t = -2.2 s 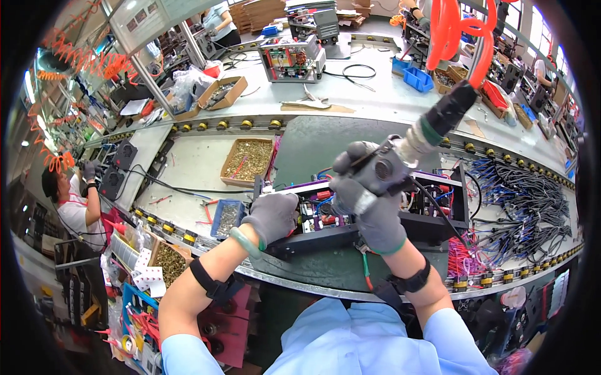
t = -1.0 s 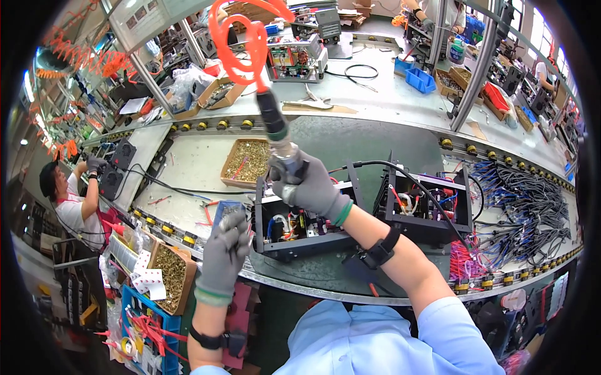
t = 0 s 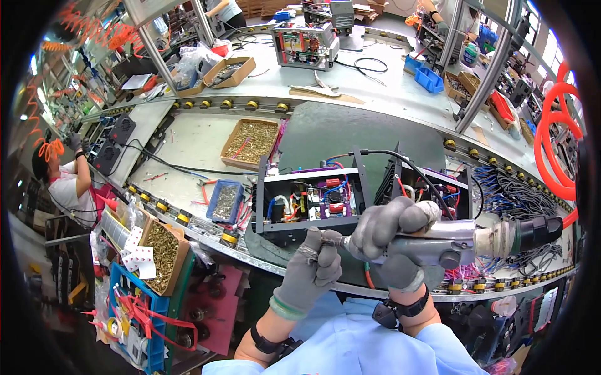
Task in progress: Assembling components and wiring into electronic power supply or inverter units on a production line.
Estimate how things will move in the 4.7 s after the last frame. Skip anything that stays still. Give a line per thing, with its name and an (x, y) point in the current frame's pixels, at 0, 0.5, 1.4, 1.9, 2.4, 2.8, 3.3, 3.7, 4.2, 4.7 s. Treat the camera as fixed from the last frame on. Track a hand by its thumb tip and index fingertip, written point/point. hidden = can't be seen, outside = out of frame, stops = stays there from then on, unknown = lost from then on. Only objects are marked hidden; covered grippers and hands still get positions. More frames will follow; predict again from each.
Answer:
pneumatic screwdriver with orange coiled hose: (443, 243) (462, 207) (446, 192) (388, 187) (342, 185) (360, 188) (368, 204) (304, 164) (346, 154) (519, 264)
small brass screw: (319, 234) (348, 226) (340, 223) hidden hidden hidden hidden hidden hidden hidden
left hand: (309, 231)/(338, 238) (303, 228)/(295, 220) (296, 220)/(288, 223) (298, 220)/(295, 224) (307, 218)/(309, 210) (301, 219)/(299, 220) (300, 219)/(295, 221) (306, 214)/(313, 199) (256, 252)/(267, 242) (375, 239)/(389, 242)
right hand: (413, 268)/(410, 205) (444, 208)/(452, 165) (404, 204)/(419, 162) (335, 202)/(350, 173) (303, 211)/(306, 174) (308, 212)/(313, 180) (309, 209)/(307, 193) (285, 198)/(287, 174) (293, 192)/(297, 153) (485, 287)/(513, 220)

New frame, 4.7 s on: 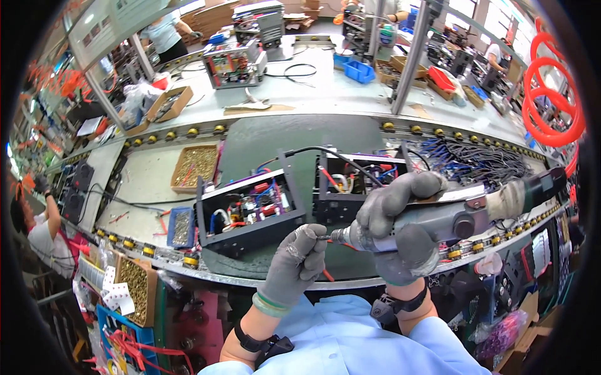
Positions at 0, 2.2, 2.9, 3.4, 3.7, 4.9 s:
pneumatic screwdriver with orange coiled hose: (449, 216) (497, 211) (486, 206) (477, 197) (484, 198) (421, 144)
small brass screw: (320, 238) (427, 217) (421, 220) (411, 217) (415, 218) hidden
left hand: (305, 230)/(321, 231) (361, 165)/(359, 174) (346, 174)/(353, 175) (348, 175)/(344, 173) (351, 184)/(331, 179) (343, 183)/(338, 179)
right hand: (412, 250)/(424, 170) (487, 208)/(485, 188) (472, 204)/(470, 183) (458, 201)/(458, 176) (465, 197)/(464, 176) (388, 143)/(403, 129)

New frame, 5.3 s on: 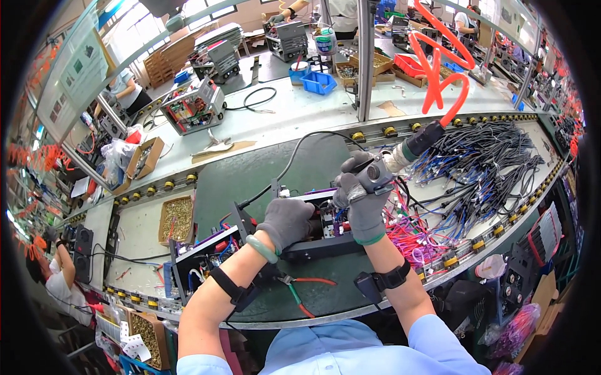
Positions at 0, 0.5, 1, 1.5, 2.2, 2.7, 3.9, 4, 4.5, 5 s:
pneumatic screwdriver with orange coiled hose: (383, 169) (367, 169) (378, 167) (301, 150) (421, 272) (400, 293) (446, 232) (442, 226) (401, 201) (330, 174)
small brass screw: hidden hidden hidden hidden (316, 268) (297, 271) (343, 249) (340, 244) hidden hidden
left hand: (311, 222)/(303, 217) (315, 223)/(302, 218) (316, 224)/(300, 220) (301, 219)/(293, 216) (305, 268)/(319, 263) (285, 267)/(307, 274) (300, 230)/(296, 229) (299, 237)/(297, 236) (307, 237)/(305, 240) (316, 230)/(314, 226)
right hand: (341, 176)/(357, 155) (328, 181)/(341, 160) (338, 178)/(353, 155) (291, 174)/(296, 158) (358, 292)/(371, 227) (362, 316)/(364, 254) (414, 246)/(421, 197) (412, 240)/(417, 191) (352, 215)/(367, 186) (307, 203)/(310, 178)

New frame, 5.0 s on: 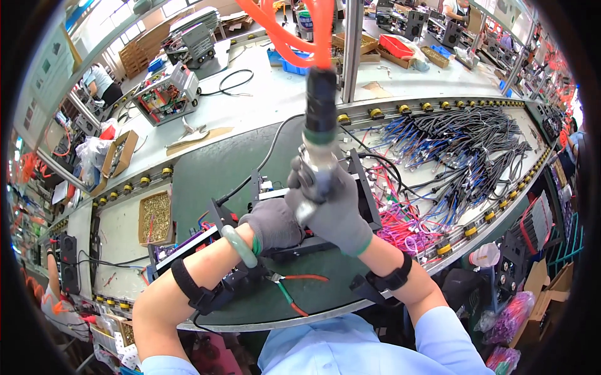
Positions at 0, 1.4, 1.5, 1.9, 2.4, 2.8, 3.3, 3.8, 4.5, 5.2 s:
pneumatic screwdriver with orange coiled hose: (318, 164) (395, 215) (391, 211) (392, 205) (389, 209) (316, 220) (294, 218) (302, 253) (274, 290) (271, 291)
left hand: (303, 224)/(301, 220) (318, 191)/(307, 181) (326, 192)/(310, 184) (335, 183)/(324, 181) (323, 190)/(314, 183) (218, 243)/(203, 236) (201, 249)/(190, 241) (153, 259)/(152, 249) (171, 280)/(169, 279) (162, 282)/(164, 284)
right hand: (294, 199)/(295, 170) (382, 221)/(379, 200) (379, 221)/(375, 198) (375, 214)/(374, 191) (371, 219)/(371, 196) (295, 249)/(292, 218) (279, 247)/(274, 222) (277, 276)/(276, 244) (253, 313)/(250, 289) (254, 311)/(247, 290)

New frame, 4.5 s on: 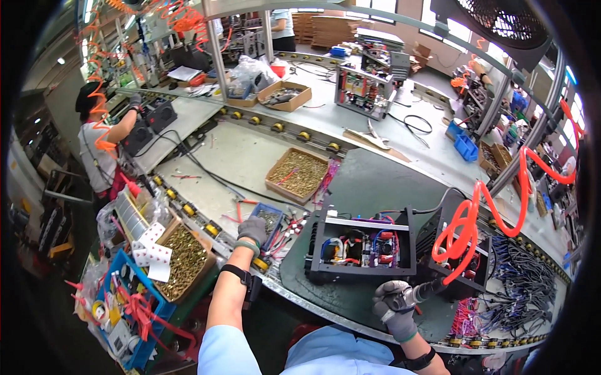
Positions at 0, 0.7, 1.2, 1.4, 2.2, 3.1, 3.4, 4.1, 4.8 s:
pneumatic screwdriver with orange coiled hose: (409, 297) (406, 297) (409, 285) (459, 271) (491, 297) (393, 165) (352, 150) (409, 158) (534, 282)
left hand: (265, 229)/(262, 226) (256, 225)/(252, 227) (256, 230)/(263, 228) (261, 234)/(270, 229) (336, 265)/(355, 268) (318, 236)/(319, 238) (327, 241)/(324, 240) (331, 246)/(331, 241) (427, 267)/(436, 274)
right hand: (372, 308)/(387, 288) (373, 307)/(385, 287) (379, 299)/(388, 277) (421, 297)/(425, 256) (480, 316)/(478, 269) (357, 172)/(367, 152) (323, 167)/(331, 155) (360, 187)/(367, 158) (513, 293)/(532, 253)

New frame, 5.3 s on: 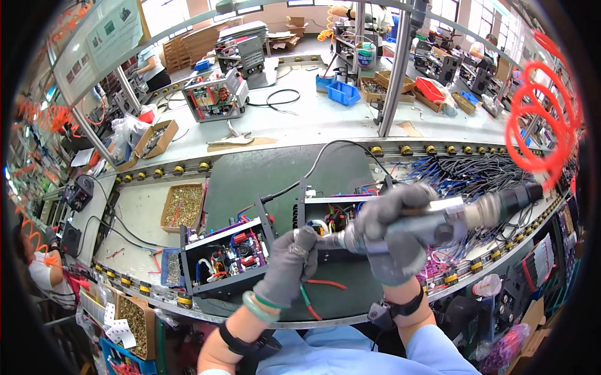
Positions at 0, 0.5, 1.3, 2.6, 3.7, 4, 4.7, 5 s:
pneumatic screwdriver with orange coiled hose: (434, 223) (322, 134) (389, 125) (315, 171) (316, 246) (335, 238) (331, 237) (343, 216)
black open inverter chassis: (228, 255) (228, 255) (228, 255) (227, 172) (216, 264) (222, 263) (226, 252) (226, 252)
black open inverter chassis: (343, 216) (343, 216) (343, 216) (333, 142) (338, 229) (339, 219) (333, 210) (333, 210)
left hand: (306, 228)/(318, 239) (306, 222)/(291, 210) (271, 263)/(251, 230) (216, 194)/(210, 178) (237, 289)/(211, 249) (251, 289)/(216, 256) (247, 303)/(229, 281) (182, 299)/(179, 297)
right hand: (399, 241)/(404, 185) (291, 152)/(295, 132) (347, 152)/(347, 111) (334, 179)/(328, 167) (330, 255)/(332, 237) (341, 246)/(343, 232) (325, 257)/(323, 242) (340, 235)/(334, 217)

